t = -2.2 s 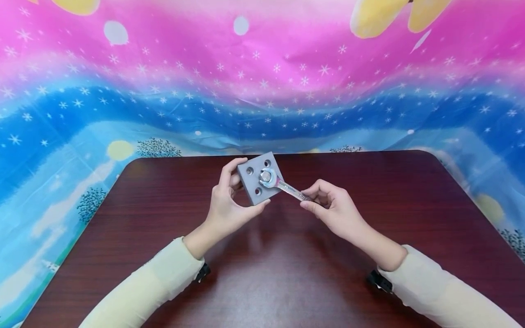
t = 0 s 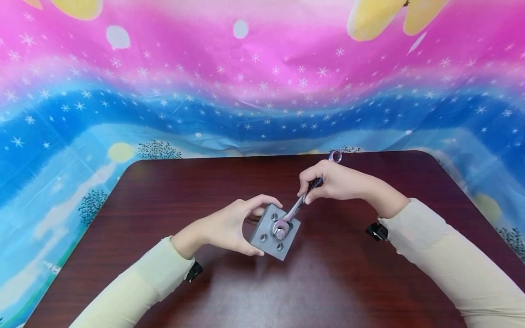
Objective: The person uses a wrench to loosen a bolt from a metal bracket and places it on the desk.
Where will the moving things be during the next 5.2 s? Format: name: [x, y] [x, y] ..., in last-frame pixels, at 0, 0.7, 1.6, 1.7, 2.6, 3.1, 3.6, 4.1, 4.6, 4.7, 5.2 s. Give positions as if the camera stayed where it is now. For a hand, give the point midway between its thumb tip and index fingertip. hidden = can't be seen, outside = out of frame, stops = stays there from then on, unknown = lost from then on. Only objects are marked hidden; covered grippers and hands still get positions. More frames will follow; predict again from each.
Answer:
gray square metal bracket: [276, 232] [268, 219] [260, 181] [260, 181] [267, 200] [272, 218] [276, 232] [271, 223] [263, 188] [260, 182] [257, 176]
steel hex bolt: [280, 233] [272, 220] [265, 180] [266, 180] [271, 200] [276, 218] [280, 233] [276, 224] [266, 187] [263, 181] [263, 174]
left hand: [274, 232] [266, 220] [258, 185] [258, 186] [264, 203] [269, 220] [274, 231] [269, 224] [260, 191] [258, 186] [258, 179]
right hand: [306, 203] [317, 195] [308, 204] [307, 205] [309, 194] [307, 197] [305, 202] [312, 195] [314, 190] [312, 191] [302, 193]

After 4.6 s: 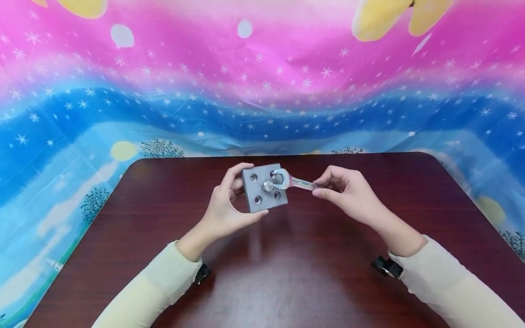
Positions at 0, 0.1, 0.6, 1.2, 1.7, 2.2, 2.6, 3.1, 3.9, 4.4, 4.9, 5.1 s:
silver combination wrench: [317, 188] [314, 188] [303, 190] [304, 192] [307, 194] [306, 195] [304, 196] [304, 197] [318, 186] [328, 187] [324, 187] [323, 187]
gray square metal bracket: [265, 188] [263, 182] [260, 176] [266, 184] [268, 207] [269, 221] [270, 228] [270, 230] [262, 216] [257, 212] [263, 204] [263, 202]
steel hex bolt: [268, 187] [266, 181] [265, 174] [269, 182] [273, 207] [274, 221] [275, 228] [275, 229] [267, 216] [263, 212] [268, 204] [269, 202]
left hand: [262, 191] [260, 185] [260, 179] [263, 187] [266, 207] [269, 219] [269, 224] [270, 225] [264, 214] [260, 211] [264, 201] [265, 200]
right hand: [316, 191] [314, 191] [304, 193] [306, 195] [307, 199] [303, 202] [301, 205] [301, 206] [317, 192] [323, 193] [319, 192] [318, 190]

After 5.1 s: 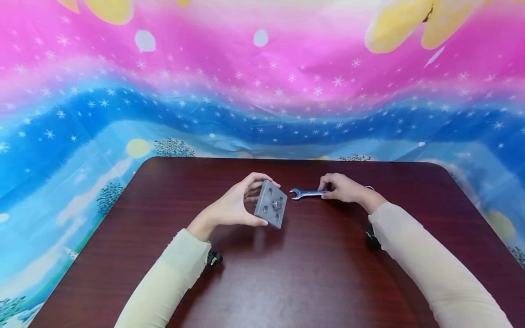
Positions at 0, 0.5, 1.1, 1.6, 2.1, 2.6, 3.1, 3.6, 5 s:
gray square metal bracket: [271, 204] [273, 201] [274, 201] [277, 204] [280, 210] [279, 211] [278, 204] [283, 208] [284, 203]
left hand: [272, 203] [276, 198] [279, 198] [282, 203] [286, 210] [287, 211] [286, 205] [290, 208] [290, 204]
right hand: [324, 196] [322, 196] [321, 193] [298, 207] [292, 214] [288, 212] [287, 208] [292, 208] [292, 203]

